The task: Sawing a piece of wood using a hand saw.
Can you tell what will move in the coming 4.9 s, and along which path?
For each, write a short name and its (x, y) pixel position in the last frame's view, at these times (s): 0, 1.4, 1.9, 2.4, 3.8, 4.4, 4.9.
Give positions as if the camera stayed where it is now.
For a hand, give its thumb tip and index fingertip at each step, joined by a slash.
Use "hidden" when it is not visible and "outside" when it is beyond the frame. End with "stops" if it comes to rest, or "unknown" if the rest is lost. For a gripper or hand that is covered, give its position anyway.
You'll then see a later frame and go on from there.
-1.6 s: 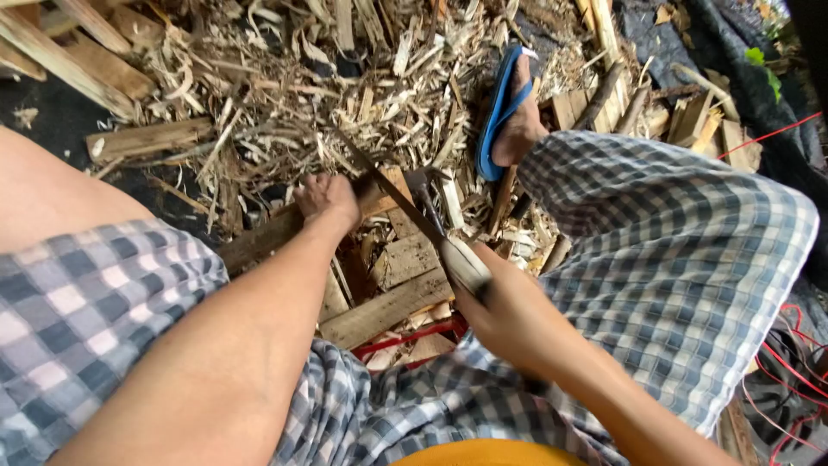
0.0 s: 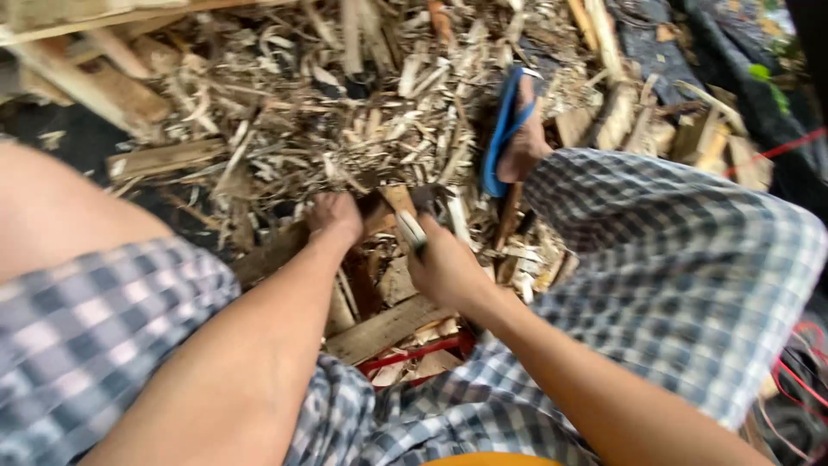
hand saw with black and white handle: (406, 224) (496, 243) (497, 258) (502, 259) (472, 243) (439, 219) (437, 237)
long dark round wooden stick: (287, 243) (276, 232) (290, 222) (301, 220) (296, 222) (305, 233) (293, 239)
left hand: (304, 216)/(308, 209) (362, 218)/(352, 195) (343, 210)/(331, 192) (365, 193)/(344, 171) (347, 196)/(344, 194) (366, 205)/(358, 202) (336, 209)/(324, 219)
right hand: (417, 263)/(415, 248) (499, 295)/(490, 267) (503, 314)/(493, 302) (503, 315)/(498, 301) (475, 285)/(472, 264) (435, 261)/(440, 238) (438, 271)/(442, 251)

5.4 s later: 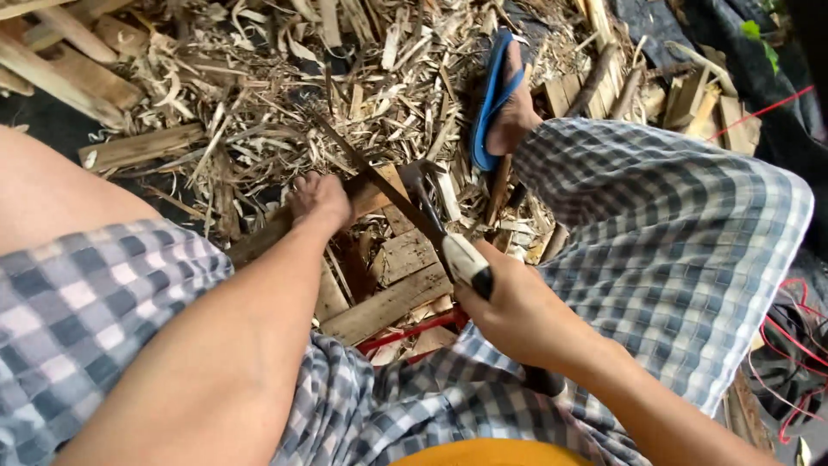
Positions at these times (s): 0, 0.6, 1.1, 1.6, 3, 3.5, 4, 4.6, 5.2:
hand saw with black and white handle: (454, 246) (463, 248) (467, 249) (472, 247) (462, 255) (465, 253) (459, 231) (465, 246) (454, 271)
long dark round wooden stick: (272, 230) (263, 236) (238, 255) (226, 251) (238, 246) (265, 234) (255, 229) (250, 239) (239, 262)
left hand: (299, 193)/(300, 185) (371, 201)/(347, 176) (178, 275)/(143, 293) (149, 269)/(161, 279) (147, 266)/(168, 250) (232, 189)/(191, 209) (343, 218)/(325, 194) (338, 228)/(320, 197) (334, 241)/(311, 209)
right hand: (460, 299)/(459, 284) (465, 296)/(466, 288) (471, 296)/(474, 300) (475, 296)/(479, 293) (462, 303)/(466, 302) (461, 302)/(468, 305) (453, 274)/(460, 271) (466, 290)/(476, 298) (459, 315)/(471, 284)

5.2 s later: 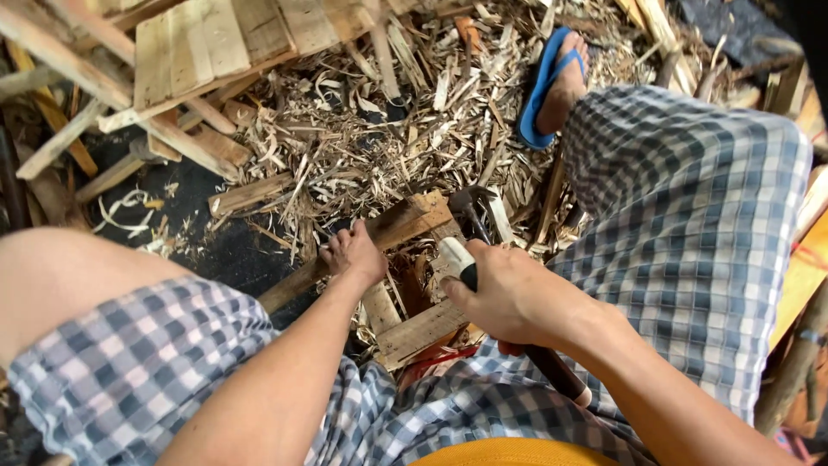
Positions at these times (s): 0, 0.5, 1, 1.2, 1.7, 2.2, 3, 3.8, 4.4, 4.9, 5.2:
hand saw with black and white handle: (450, 250) (443, 257) (443, 253) (454, 251) (474, 253) (477, 259) (459, 249) (465, 246) (485, 265) (494, 275) (453, 246)
long dark round wooden stick: (304, 277) (293, 277) (292, 277) (290, 281) (316, 272) (326, 263) (322, 266) (328, 264) (326, 273) stops
left hand: (380, 255)/(360, 230) (374, 275)/(351, 223) (372, 278)/(349, 223) (365, 264)/(353, 231) (377, 255)/(371, 217) (378, 238)/(377, 242) (365, 224)/(370, 235) (369, 229)/(379, 239) (382, 244)/(378, 249) stops
right hand: (451, 283)/(472, 264) (439, 291)/(465, 264) (439, 285)/(465, 261) (456, 285)/(473, 260) (480, 296)/(478, 269) (482, 312)/(486, 259) (473, 293)/(470, 247) (473, 292)/(467, 271) (490, 310)/(484, 278) (494, 320)/(487, 288) (459, 294)/(455, 264)

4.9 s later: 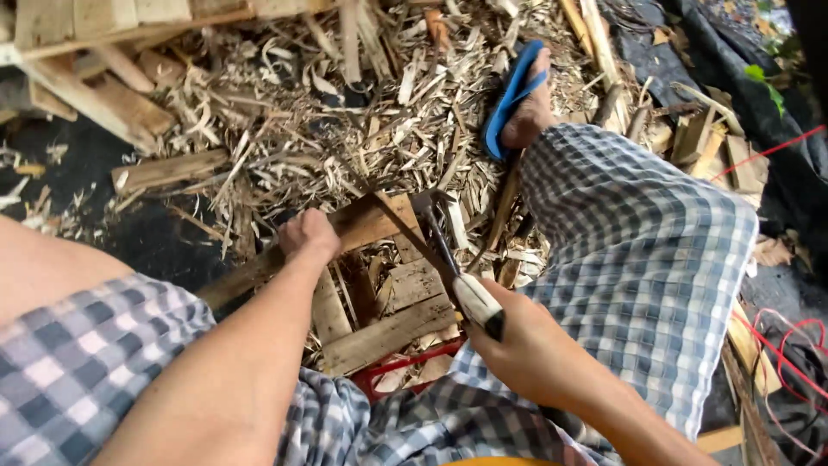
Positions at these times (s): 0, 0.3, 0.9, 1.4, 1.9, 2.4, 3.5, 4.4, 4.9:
hand saw with black and white handle: (466, 286) (421, 250) (454, 278) (467, 291) (456, 278) (435, 261) (410, 235) (411, 250) (443, 280)
left hand: (325, 231)/(321, 240) (326, 235)/(322, 241) (321, 225)/(323, 230) (315, 230)/(326, 240) (321, 245)/(314, 239) (308, 235)/(316, 242) (325, 242)/(318, 237) (310, 230)/(310, 225) (301, 219)/(316, 229)
right hand: (466, 334)/(456, 297) (426, 302)/(419, 268) (449, 321)/(444, 285) (466, 334)/(458, 320) (455, 325)/(443, 280) (433, 316)/(427, 279) (416, 291)/(415, 258) (407, 294)/(416, 258) (440, 331)/(432, 285)

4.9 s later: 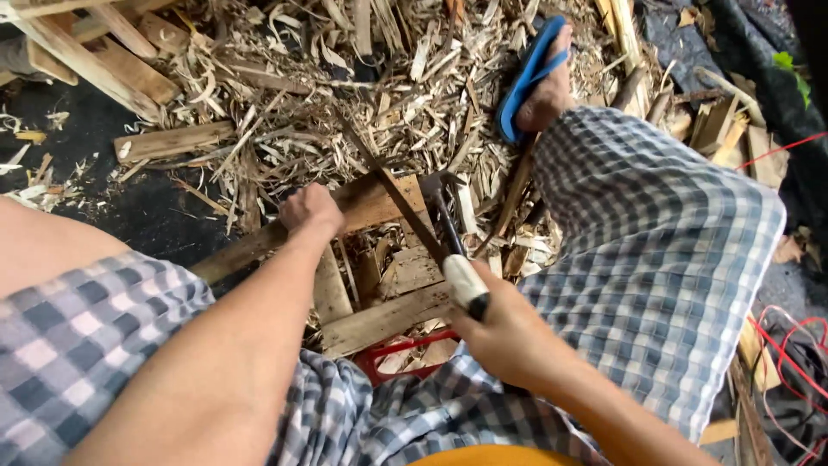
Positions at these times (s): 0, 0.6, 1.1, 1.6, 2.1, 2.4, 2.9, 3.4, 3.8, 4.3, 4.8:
hand saw with black and white handle: (457, 267) (455, 248) (463, 250) (420, 246) (417, 230) (465, 279) (465, 276) (465, 274) (460, 255) (466, 261) (480, 279)
long dark round wooden stick: (265, 238) (265, 242) (276, 235) (277, 242) (278, 239) (272, 241) (272, 239) (272, 238) (276, 225) (279, 235) (279, 238)
left hand: (311, 200)/(326, 211) (334, 220)/(332, 208) (334, 211)/(325, 209) (335, 213)/(341, 222) (325, 201)/(333, 209) (328, 194)/(335, 207) (331, 192)/(337, 209) (330, 190)/(339, 207) (344, 184)/(339, 194) (330, 208)/(327, 220) (329, 195)/(340, 205)
right hand: (452, 318)/(445, 272) (455, 303)/(452, 279) (460, 297)/(455, 280) (423, 291)/(417, 250) (407, 278)/(410, 248) (450, 317)/(443, 281) (457, 316)/(447, 290) (459, 312)/(452, 297) (453, 299)/(439, 270) (450, 304)/(446, 271) (469, 322)/(461, 315)

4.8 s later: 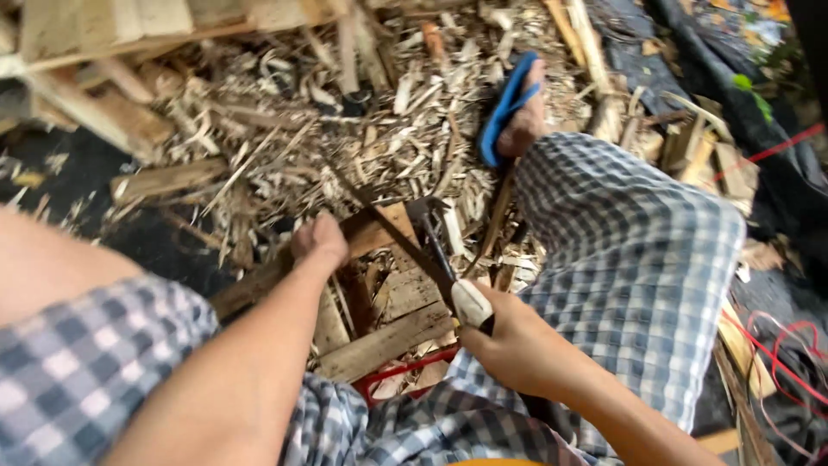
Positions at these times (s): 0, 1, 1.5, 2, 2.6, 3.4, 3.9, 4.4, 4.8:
hand saw with black and white handle: (464, 291) (440, 278) (407, 270) (406, 267) (401, 264) (401, 285) (398, 285) (397, 279) (397, 277)
long dark round wooden stick: (273, 269) (274, 266) (270, 273) (255, 278) (234, 291) (227, 317) (220, 322) (224, 312) (226, 311)
left hand: (320, 224)/(330, 233) (316, 239)/(324, 247) (305, 251)/(296, 254) (332, 261)/(325, 242) (307, 287)/(304, 276) (305, 321)/(312, 320) (301, 324)/(310, 320) (300, 324)/(314, 304) (300, 317)/(315, 314)
right hand: (457, 333)/(450, 327) (430, 325)/(427, 291) (412, 304)/(407, 281) (405, 302)/(406, 291) (405, 298)/(405, 297) (397, 324)/(402, 318) (400, 324)/(407, 319) stops

